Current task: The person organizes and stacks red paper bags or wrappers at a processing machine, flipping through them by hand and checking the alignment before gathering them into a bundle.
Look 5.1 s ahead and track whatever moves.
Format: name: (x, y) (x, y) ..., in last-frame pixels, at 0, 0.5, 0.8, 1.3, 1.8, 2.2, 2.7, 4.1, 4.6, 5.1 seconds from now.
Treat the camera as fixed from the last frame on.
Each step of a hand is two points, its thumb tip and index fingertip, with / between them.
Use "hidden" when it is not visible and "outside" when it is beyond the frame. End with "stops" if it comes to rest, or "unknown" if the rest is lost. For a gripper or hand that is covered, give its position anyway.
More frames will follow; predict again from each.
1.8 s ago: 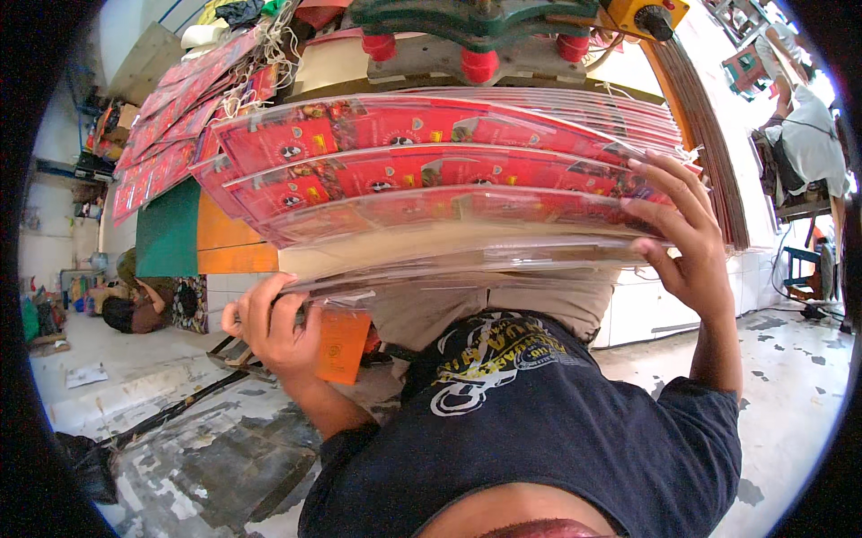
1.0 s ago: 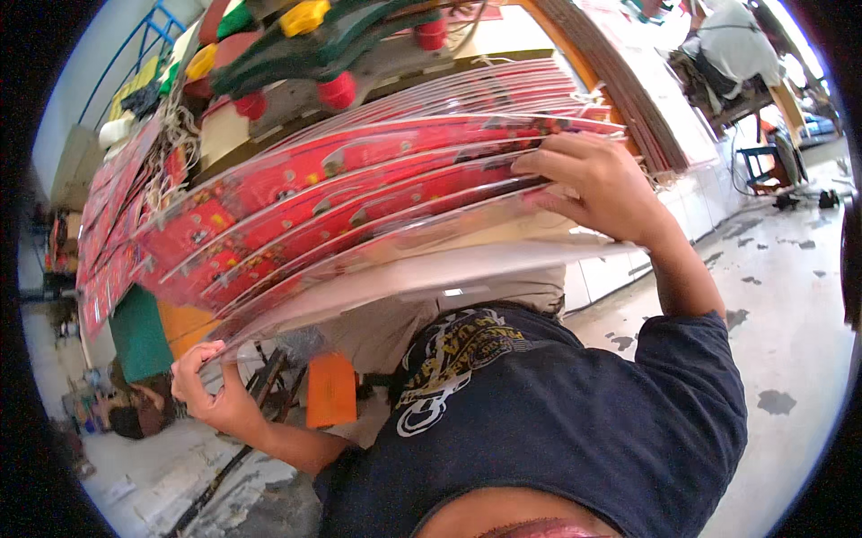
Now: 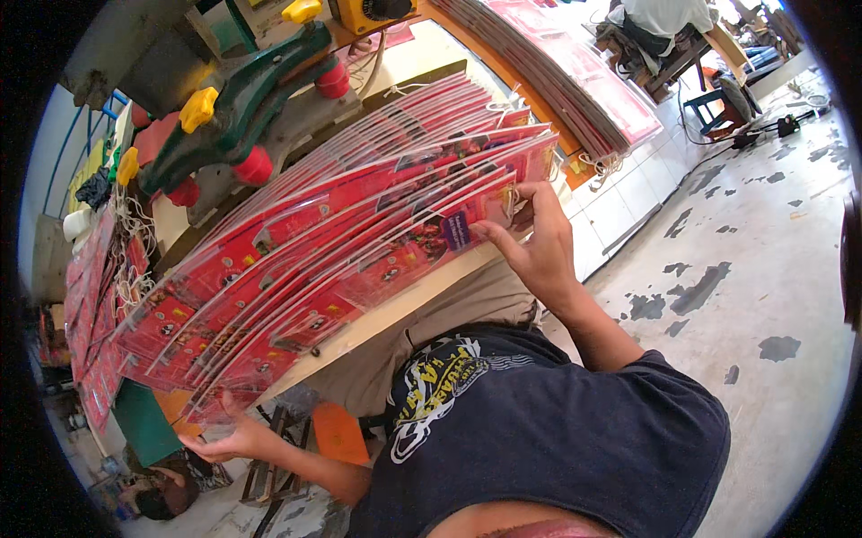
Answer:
stack of red plastic-wrapped printed cards: (350, 239) (352, 238) (348, 236) (343, 233) (351, 229) (334, 233) (337, 232) (308, 257) (343, 232) (344, 233)
left hand: (215, 393)/(183, 423) (228, 401)/(203, 410) (235, 409)/(204, 414) (257, 372)/(204, 388) (247, 374)/(199, 387) (255, 379)/(202, 389) (256, 397)/(205, 409) (253, 398)/(182, 416) (216, 380)/(165, 383) (218, 381)/(165, 381)
right hand: (480, 227)/(515, 195) (492, 240)/(516, 202) (511, 239)/(533, 215) (529, 201)/(559, 172) (511, 207)/(551, 156) (519, 210)/(553, 155) (525, 226)/(560, 183) (532, 240)/(550, 202) (506, 211)/(538, 149) (512, 217)/(541, 164)

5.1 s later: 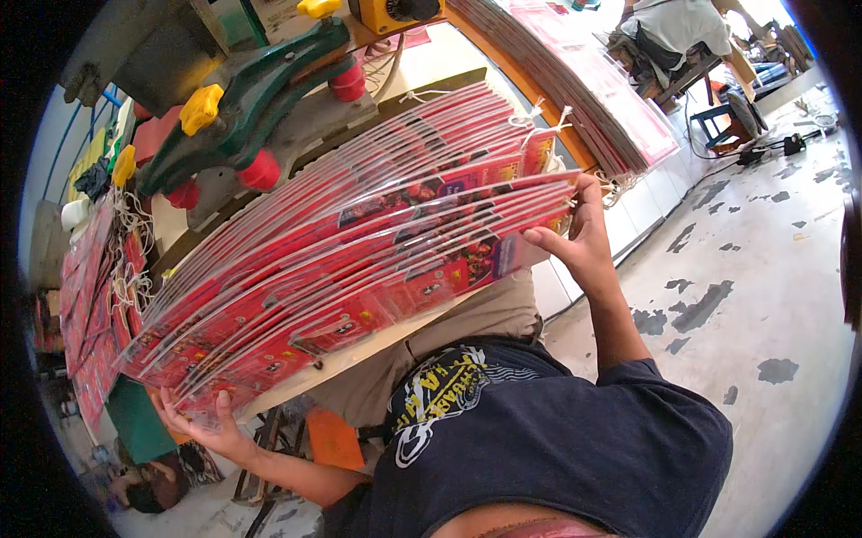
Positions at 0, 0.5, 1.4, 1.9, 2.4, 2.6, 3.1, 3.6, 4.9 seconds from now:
stack of red plastic-wrapped printed cards: (353, 245) (344, 244) (350, 241) (345, 241) (347, 253) (351, 252) (350, 253) (310, 284) (327, 267)
left hand: (216, 390)/(161, 387) (253, 444)/(156, 423) (177, 454)/(167, 403) (177, 445)/(156, 413) (193, 486)/(169, 450) (194, 481)/(179, 446) (185, 473)/(184, 440) (168, 400)/(168, 394) (190, 405)/(193, 396)
right hand: (527, 234)/(558, 180) (546, 259)/(570, 211) (531, 254)/(546, 210) (528, 256)/(546, 212) (541, 264)/(547, 187) (542, 267)/(544, 191) (541, 266)/(540, 226) (559, 233)/(564, 217) (557, 232)/(569, 192)

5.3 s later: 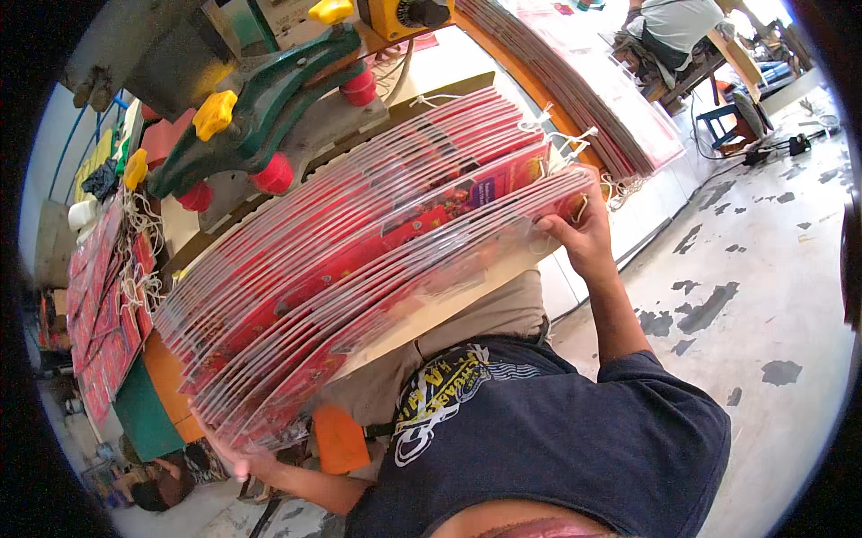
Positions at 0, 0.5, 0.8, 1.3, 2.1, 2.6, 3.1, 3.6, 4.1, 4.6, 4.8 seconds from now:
stack of red plastic-wrapped printed cards: (364, 249) (356, 251) (353, 252) (355, 251) (353, 248) (348, 249) (352, 278) (341, 266) (336, 252) stops
left hand: (229, 469)/(194, 407) (226, 417)/(204, 387) (228, 409)/(197, 378) (217, 411)/(197, 383) (219, 387)/(187, 357) (174, 384)/(182, 344) (179, 427)/(178, 369) (161, 415)/(159, 363) (156, 394)/(169, 338) (139, 367)/(158, 308) (143, 377)/(161, 325)
right hand: (540, 219)/(556, 172) (526, 203)/(557, 136) (524, 210)/(539, 131) (529, 220)/(522, 133) (523, 195)/(521, 111) (521, 187)/(510, 124) (555, 231)/(550, 151) (560, 219)/(556, 129) (540, 202)/(522, 122) (537, 200)/(516, 125) (535, 200)/(514, 122)

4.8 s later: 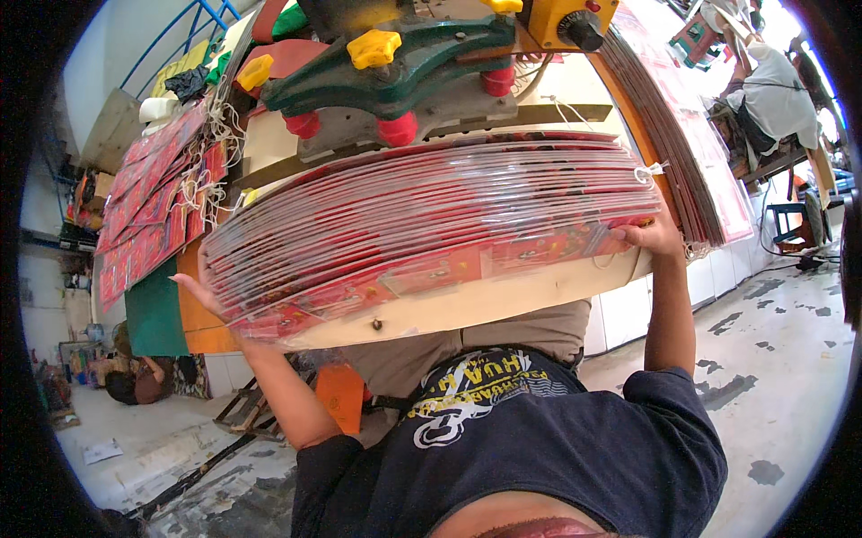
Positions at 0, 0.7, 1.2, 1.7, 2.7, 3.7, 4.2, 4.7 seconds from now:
stack of red plastic-wrapped printed cards: (428, 225) (442, 254) (431, 240) (424, 221) (441, 213) stops
left hand: (174, 276)/(213, 234) (186, 336)/(212, 259) (186, 318)/(216, 252) (187, 290)/(220, 245) (298, 274)/(256, 206) stops
right hand: (619, 235)/(617, 158) (623, 279)/(625, 158) (606, 261)/(624, 173) (604, 255)/(618, 174) (603, 266)/(639, 160) (640, 238)/(721, 92) (582, 262)/(615, 128) (581, 256)/(611, 116)

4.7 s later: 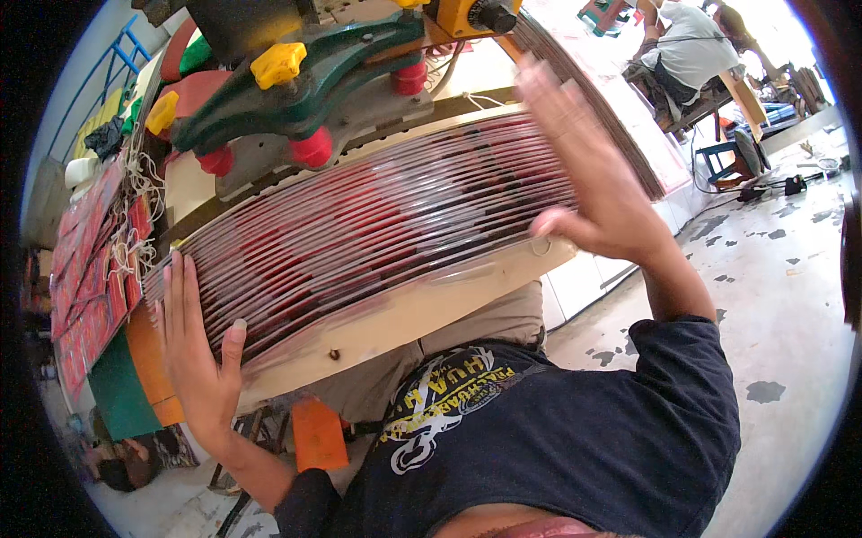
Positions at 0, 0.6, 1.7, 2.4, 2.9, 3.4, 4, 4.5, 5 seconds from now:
stack of red plastic-wrapped printed cards: (372, 226) (384, 218) (359, 229) (369, 222) (366, 228) (361, 228) (354, 231) (348, 229) (354, 224)
left hand: (240, 320)/(184, 260) (233, 318)/(180, 259) (136, 370)/(160, 317) (126, 354)/(156, 297) (127, 348)/(161, 301) (127, 335)/(158, 298) (124, 350)/(155, 306) (124, 342)/(155, 301) (121, 327)/(153, 288)
right hand: (526, 240)/(533, 93) (524, 207)/(514, 122) (631, 144)/(549, 128) (617, 129)/(536, 122) (606, 130)/(536, 126) (601, 120)/(542, 117) (592, 114)/(538, 110) (594, 99)/(544, 102) (593, 94)/(540, 98)

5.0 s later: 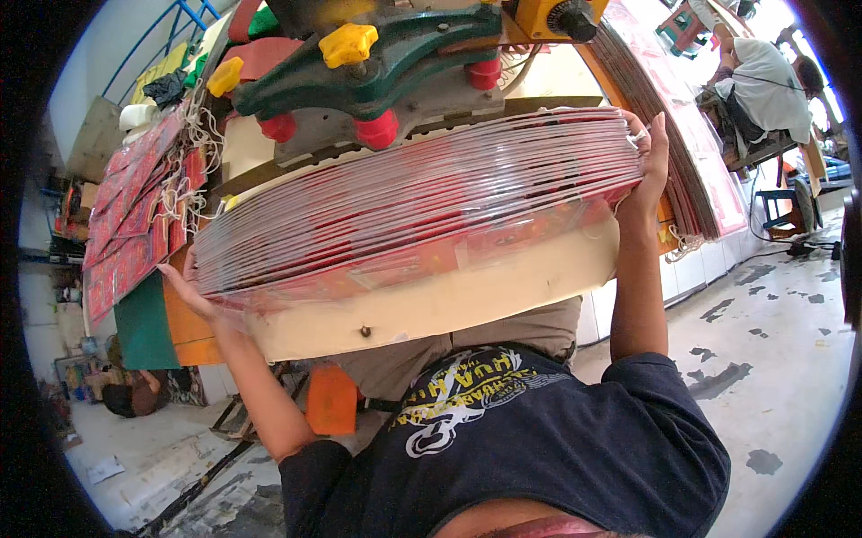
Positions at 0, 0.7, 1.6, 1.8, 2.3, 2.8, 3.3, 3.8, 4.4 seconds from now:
stack of red plastic-wrapped printed cards: (411, 208) (434, 208) (431, 210) (438, 209) (443, 207) (452, 207) (458, 204) (464, 204) (450, 214)
left hand: (159, 267)/(199, 235) (155, 292)/(188, 257) (185, 360)/(205, 316) (187, 354)/(203, 316) (186, 344)/(199, 317) (191, 354)/(204, 327) (188, 349)/(188, 325) (189, 368)/(212, 356) (190, 373)/(200, 344)
right hand: (665, 120)/(613, 113) (668, 146)/(605, 128) (688, 196)/(620, 152) (686, 193)/(616, 149) (680, 189)/(615, 143) (683, 217)/(655, 170) (659, 249)/(660, 223) (656, 250)/(656, 226) (663, 254)/(655, 244)

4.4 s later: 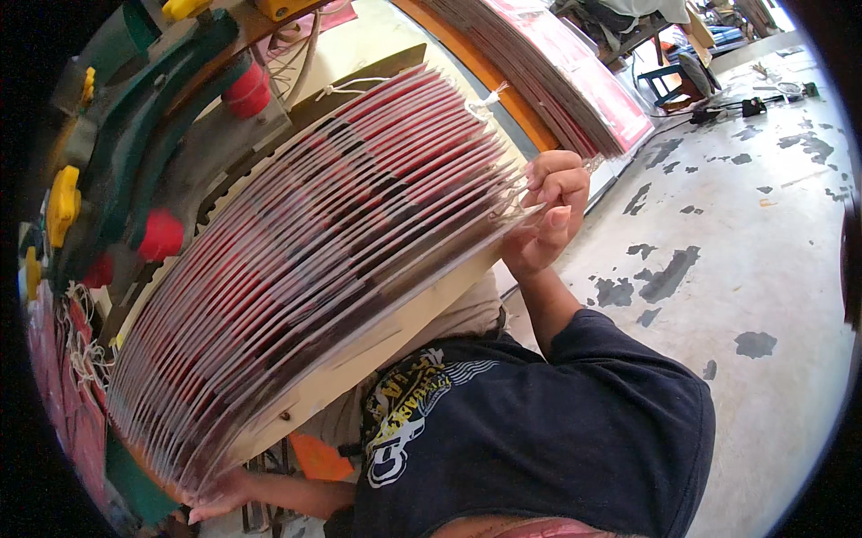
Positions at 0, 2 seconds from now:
stack of red plastic-wrapped printed cards: (299, 258) (284, 273)
right hand: (562, 208)/(548, 193) (553, 186)/(538, 159)

